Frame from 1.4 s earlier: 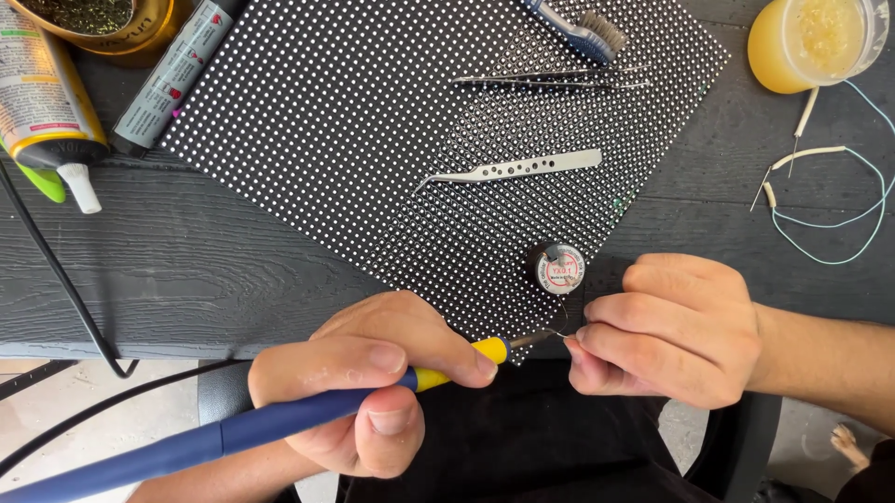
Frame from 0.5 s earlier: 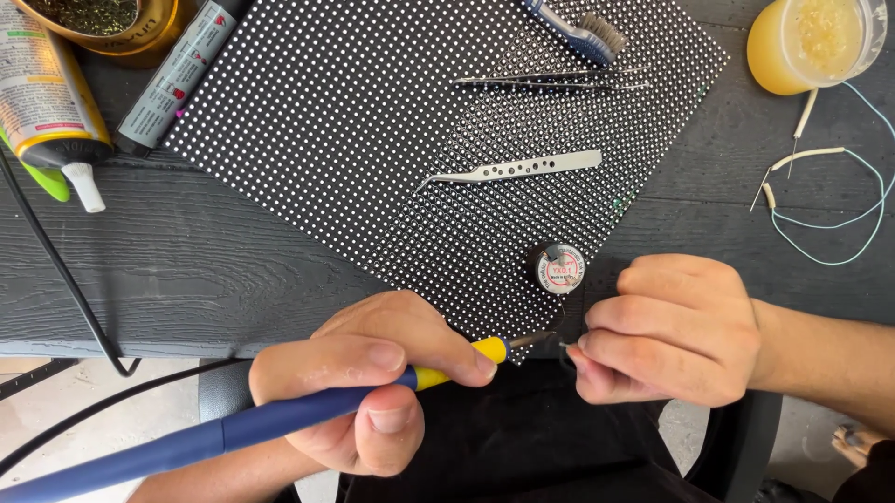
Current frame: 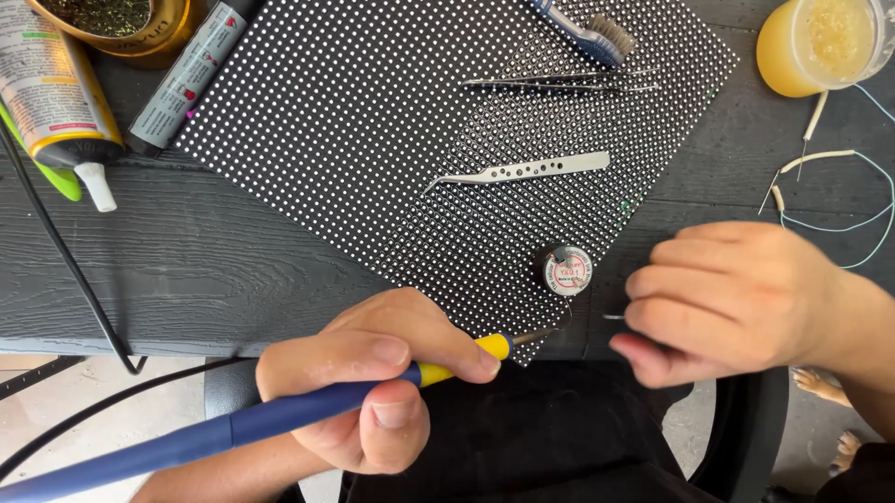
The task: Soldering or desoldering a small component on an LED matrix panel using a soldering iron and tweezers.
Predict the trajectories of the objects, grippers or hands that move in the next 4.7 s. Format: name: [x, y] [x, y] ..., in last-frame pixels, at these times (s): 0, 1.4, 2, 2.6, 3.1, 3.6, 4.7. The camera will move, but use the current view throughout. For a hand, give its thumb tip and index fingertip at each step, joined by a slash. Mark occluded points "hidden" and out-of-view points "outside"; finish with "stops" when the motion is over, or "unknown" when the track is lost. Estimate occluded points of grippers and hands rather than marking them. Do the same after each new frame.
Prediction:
blue and yellow soldering iron: [294, 411] [273, 437] [350, 406] [388, 399] [405, 397] [418, 392] [418, 392]
curved silver tweezers: [522, 170] [528, 173] [721, 367] [697, 363] [701, 356] stops
left hand: [392, 396]/[386, 359] [388, 414]/[387, 376] [421, 400]/[431, 360] [443, 402]/[458, 360] [467, 404]/[469, 360] [483, 396]/[481, 353] [478, 403]/[482, 353]
right hand: [614, 341]/[642, 314] [521, 173]/[534, 147] [682, 371]/[675, 346] [640, 367]/[642, 333] [645, 354]/[638, 336] stops

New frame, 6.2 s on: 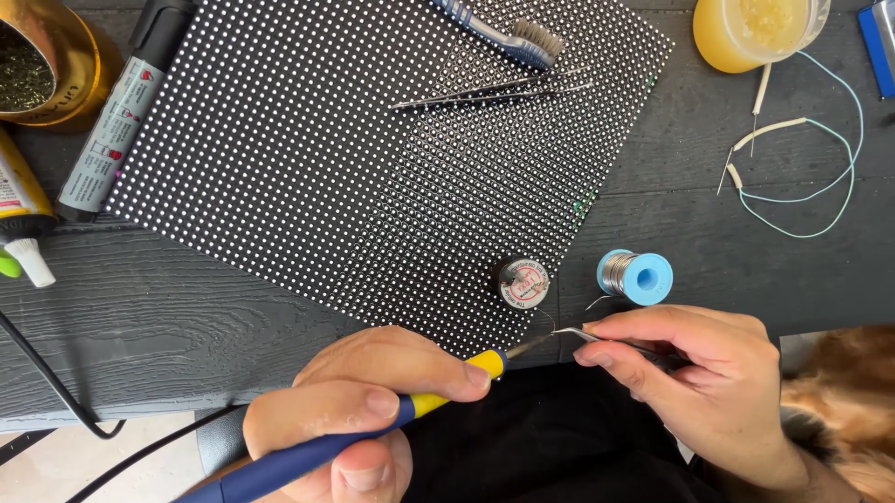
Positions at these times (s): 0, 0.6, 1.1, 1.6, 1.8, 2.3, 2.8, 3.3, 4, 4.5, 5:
blue and yellow soldering iron: [287, 464] [281, 465] [278, 466] [275, 467] [278, 465] [278, 469] [257, 475] [257, 457] [262, 443] stops
curved silver tweezers: [642, 352] [641, 352] [640, 352] [642, 355] [652, 360] [752, 300] [743, 284] [733, 269] stops
blue spool of solder wire: [635, 277] [635, 277] [635, 277] [635, 277] [635, 277] [635, 277] [634, 286] [606, 364] stops
left hand: [354, 458]/[371, 405] [349, 459]/[367, 406] [348, 459]/[368, 402] [349, 455]/[367, 402] [349, 455]/[367, 402] [348, 456]/[365, 408] [331, 465]/[351, 410] [333, 447]/[352, 395] [337, 438]/[356, 388] [343, 440]/[361, 391] [343, 441]/[361, 395]
right hand: [595, 352]/[592, 333] [595, 352]/[591, 331] [593, 353]/[592, 330] [594, 358]/[595, 331] [604, 362]/[602, 334] [696, 300]/[715, 281] [616, 307]/[633, 272] [574, 360]/[630, 370] [566, 357]/[616, 372] [567, 355]/[617, 370] [572, 360]/[627, 369]

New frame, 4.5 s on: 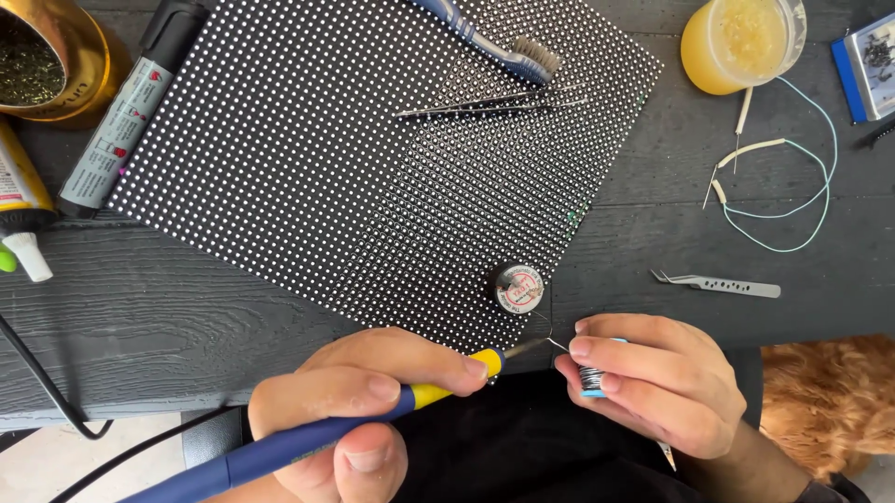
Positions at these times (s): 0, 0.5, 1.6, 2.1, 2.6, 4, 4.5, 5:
curved silver tweezers: [719, 284] [719, 284] [719, 284] [719, 284] [719, 284] [719, 284] [747, 289] [653, 360]
blue spool of solder wire: [597, 370] [600, 370] [598, 371] [599, 369] [599, 370] [666, 236] stops
right hand: [563, 364]/[613, 378] [568, 369]/[622, 377] [560, 368]/[611, 375] [562, 369]/[612, 374] [559, 368]/[611, 371] [634, 247]/[681, 206] [716, 296]/[734, 279] [616, 360]/[627, 334]

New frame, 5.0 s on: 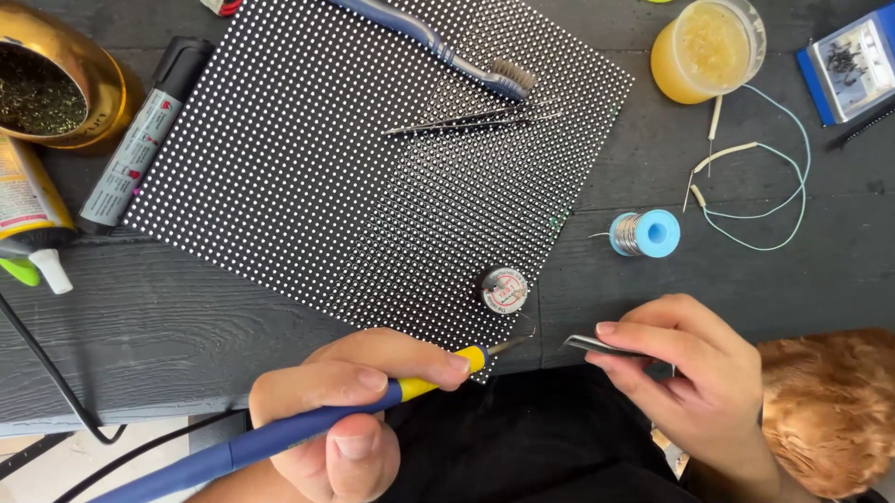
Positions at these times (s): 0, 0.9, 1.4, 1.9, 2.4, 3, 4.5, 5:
curved silver tweezers: [629, 354] [614, 361] [599, 358] stops
right hand: [596, 356]/[604, 330] [580, 368]/[589, 328] [576, 358]/[571, 328] [575, 356]/[566, 334] stops

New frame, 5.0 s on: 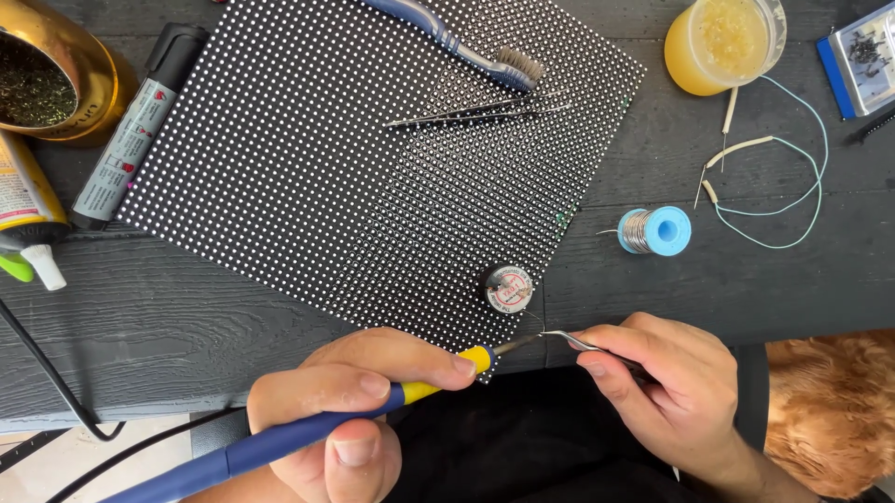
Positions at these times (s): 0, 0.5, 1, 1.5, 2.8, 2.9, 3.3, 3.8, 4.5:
blue and yellow soldering iron: [285, 439] [283, 438] [284, 438] [281, 439] [280, 439] [282, 438] [279, 440] [275, 443] [269, 457]
left hand: [345, 429]/[367, 392] [343, 429]/[366, 391] [348, 428]/[370, 391] [345, 431]/[367, 394] [341, 429]/[363, 392] [344, 429]/[366, 393] [341, 434]/[364, 396] [338, 432]/[360, 396] [328, 449]/[352, 407]

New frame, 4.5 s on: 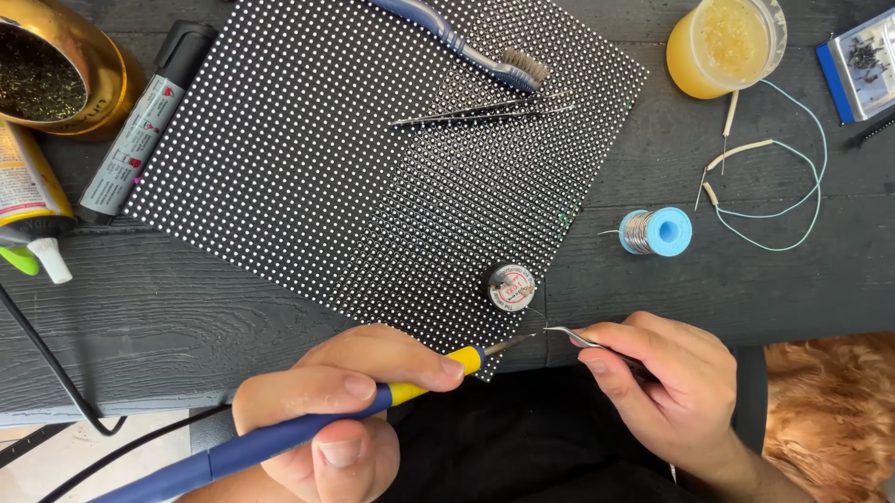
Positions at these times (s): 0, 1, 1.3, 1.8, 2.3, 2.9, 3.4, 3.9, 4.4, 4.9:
blue and yellow soldering iron: [270, 440] hidden outside hidden [253, 499] [284, 436] [288, 431] stops
curved silver tweezers: [615, 354] [616, 383] [628, 389] [633, 380] [628, 355] [625, 354] [621, 354] stops
left hand: [329, 434]/[353, 394] outside outside unknown
right hand: [593, 353]/[584, 337] [599, 377]/[587, 354] [611, 384]/[595, 367] [617, 379]/[601, 359] [613, 358]/[594, 345] [606, 353]/[585, 347] [602, 353]/[584, 348] stops

